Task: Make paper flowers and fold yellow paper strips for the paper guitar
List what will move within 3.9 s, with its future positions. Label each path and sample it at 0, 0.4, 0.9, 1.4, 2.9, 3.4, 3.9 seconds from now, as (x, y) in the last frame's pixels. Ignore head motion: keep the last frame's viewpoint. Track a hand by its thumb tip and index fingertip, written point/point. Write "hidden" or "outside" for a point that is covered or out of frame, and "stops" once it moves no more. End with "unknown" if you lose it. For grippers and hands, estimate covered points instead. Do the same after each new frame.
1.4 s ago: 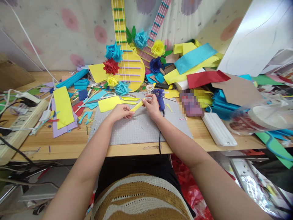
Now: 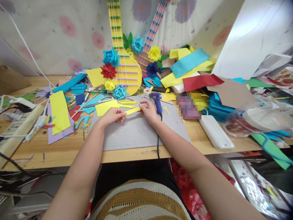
folded yellow paper strip: (132, 111) (135, 109) (132, 110) (133, 108) (133, 105) (130, 105) (130, 105)
left hand: (129, 114)/(124, 117) (133, 113)/(128, 116) (130, 115)/(125, 117) (120, 106)/(122, 106) (133, 113)/(133, 107) (129, 110)/(129, 106) (111, 110)/(110, 110)
right hand: (138, 103)/(141, 104) (131, 112)/(137, 103) (137, 106)/(142, 101) (140, 104)/(142, 102) (139, 108)/(138, 103) (137, 111)/(134, 106) (139, 110)/(135, 105)

